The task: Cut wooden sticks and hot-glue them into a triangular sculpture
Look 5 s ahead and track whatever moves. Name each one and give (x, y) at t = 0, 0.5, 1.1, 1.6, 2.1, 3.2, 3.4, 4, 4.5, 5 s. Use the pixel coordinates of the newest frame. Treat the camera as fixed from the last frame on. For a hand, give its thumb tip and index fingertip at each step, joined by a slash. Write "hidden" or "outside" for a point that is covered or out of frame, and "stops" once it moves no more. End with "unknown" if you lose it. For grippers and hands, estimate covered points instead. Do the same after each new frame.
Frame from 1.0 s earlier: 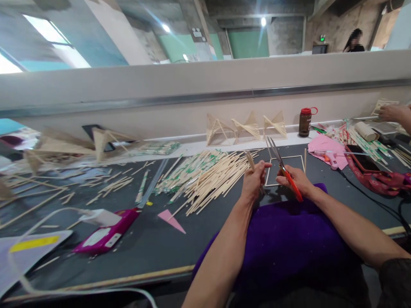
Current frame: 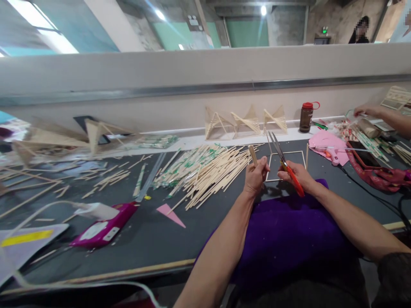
red and yellow handled scissors: (286, 166) (288, 166) (290, 161) (300, 160) (296, 162) (287, 164) (286, 166) (285, 168) stops
small bundle of wooden sticks: (256, 162) (263, 163) (268, 166) (276, 170) (276, 171) (263, 162) (259, 164) (261, 167) (262, 167) (259, 169)
left hand: (269, 155)/(268, 172) (276, 162)/(272, 180) (273, 164)/(273, 179) (274, 171)/(276, 177) (270, 171)/(271, 178) (267, 163)/(268, 171) (265, 164)/(267, 169) (267, 166)/(267, 172) stops
right hand: (275, 175)/(281, 175) (275, 173)/(282, 174) (279, 171)/(283, 169) (279, 172)/(282, 165) (283, 168)/(288, 168) (281, 180)/(286, 170) (280, 184)/(286, 168) (280, 190)/(284, 172) (283, 182)/(284, 175) (283, 179)/(283, 175)

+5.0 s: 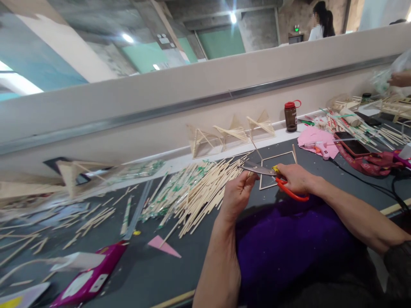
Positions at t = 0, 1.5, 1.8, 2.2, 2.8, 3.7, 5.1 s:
single wooden stick: hidden hidden (256, 171) (251, 180) stops
right hand: (276, 184)/(277, 179) (284, 180)/(284, 178) (277, 180)/(280, 175) (272, 189)/(275, 177) (271, 193)/(272, 176) (274, 189)/(274, 181) (276, 190)/(275, 182)

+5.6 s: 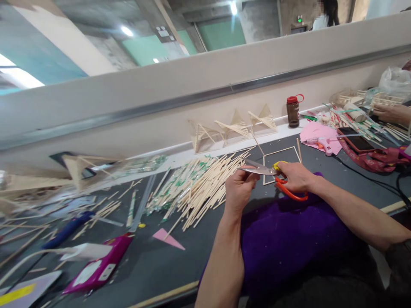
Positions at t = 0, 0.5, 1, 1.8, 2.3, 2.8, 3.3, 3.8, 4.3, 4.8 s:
left hand: (259, 173)/(257, 171) (259, 173)/(261, 182) (258, 172)/(260, 178) (260, 173)/(261, 183) (261, 173)/(261, 184) (263, 172)/(259, 177) (260, 172)/(262, 184) (260, 172)/(261, 185) (263, 170)/(260, 176) (261, 173)/(262, 184)

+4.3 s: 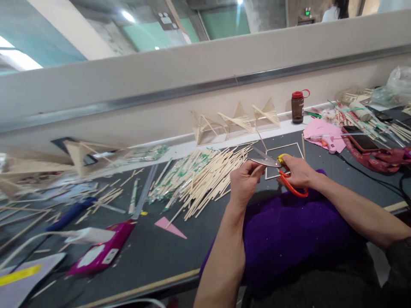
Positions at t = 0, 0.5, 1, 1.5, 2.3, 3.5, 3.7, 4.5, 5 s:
red and yellow handled scissors: (279, 166) (279, 167) (281, 167) (285, 162) (340, 141) (338, 164) (337, 162) (342, 165) (347, 164)
single wooden stick: (256, 169) (258, 171) (258, 169) (259, 165) (266, 163) (268, 164) (269, 164) (271, 165) (272, 166)
left hand: (266, 164)/(263, 170) (264, 167)/(265, 178) (265, 165)/(265, 177) (263, 164)/(263, 167) (267, 164)/(266, 167) (270, 166)/(268, 168) (270, 167)/(269, 169) (272, 168)/(271, 170) (273, 168)/(272, 172)
right hand: (279, 178)/(279, 168) (277, 183)/(278, 169) (282, 179)/(279, 169) (282, 167)/(286, 168) (330, 149)/(339, 147) (337, 169)/(347, 164) (335, 167)/(344, 163) (341, 170)/(349, 169) (345, 167)/(354, 167)

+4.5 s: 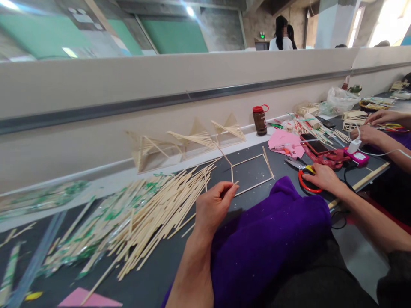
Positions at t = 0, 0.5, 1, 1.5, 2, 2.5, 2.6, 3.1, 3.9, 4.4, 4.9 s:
small bundle of wooden sticks: (188, 231) (188, 231) (188, 231) (188, 231) (188, 231) (188, 231) (188, 231) (221, 200) (203, 227) (184, 204) (212, 195)
single wooden stick: (236, 184) (237, 185) (239, 185) (239, 185) (207, 206) (232, 186) (236, 183) (236, 186) (235, 190) (232, 187) (226, 197)
left hand: (237, 187)/(237, 189) (238, 187)/(238, 191) (240, 188)/(239, 192) (240, 188)/(239, 192) (198, 183)/(207, 185) (179, 183)/(188, 180) (193, 186)/(198, 183) (220, 203)/(220, 203) (217, 207)/(221, 206) (190, 189)/(190, 189) (215, 188)/(211, 189)
right hand: (304, 175)/(311, 173) (307, 171)/(315, 170) (307, 171)/(315, 170) (304, 170)/(313, 167) (246, 194)/(241, 185) (221, 182)/(228, 192) (225, 180)/(231, 189) (228, 182)/(231, 192) (227, 187)/(231, 197) (223, 186)/(224, 194) (214, 195)/(216, 201)

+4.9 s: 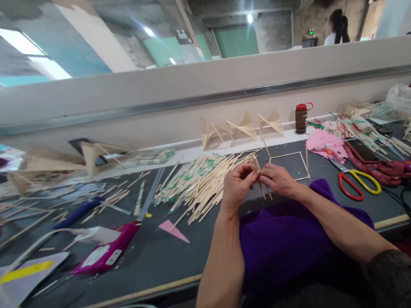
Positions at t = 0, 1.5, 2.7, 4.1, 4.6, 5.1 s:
left hand: (260, 172)/(256, 172) (260, 172)/(262, 174) (263, 175)/(263, 175) (264, 173)/(264, 171) stops
right hand: (256, 178)/(256, 184) (257, 178)/(259, 184) (256, 182)/(257, 189) (257, 181)/(258, 187) (259, 180)/(259, 186) (259, 186)/(257, 192)

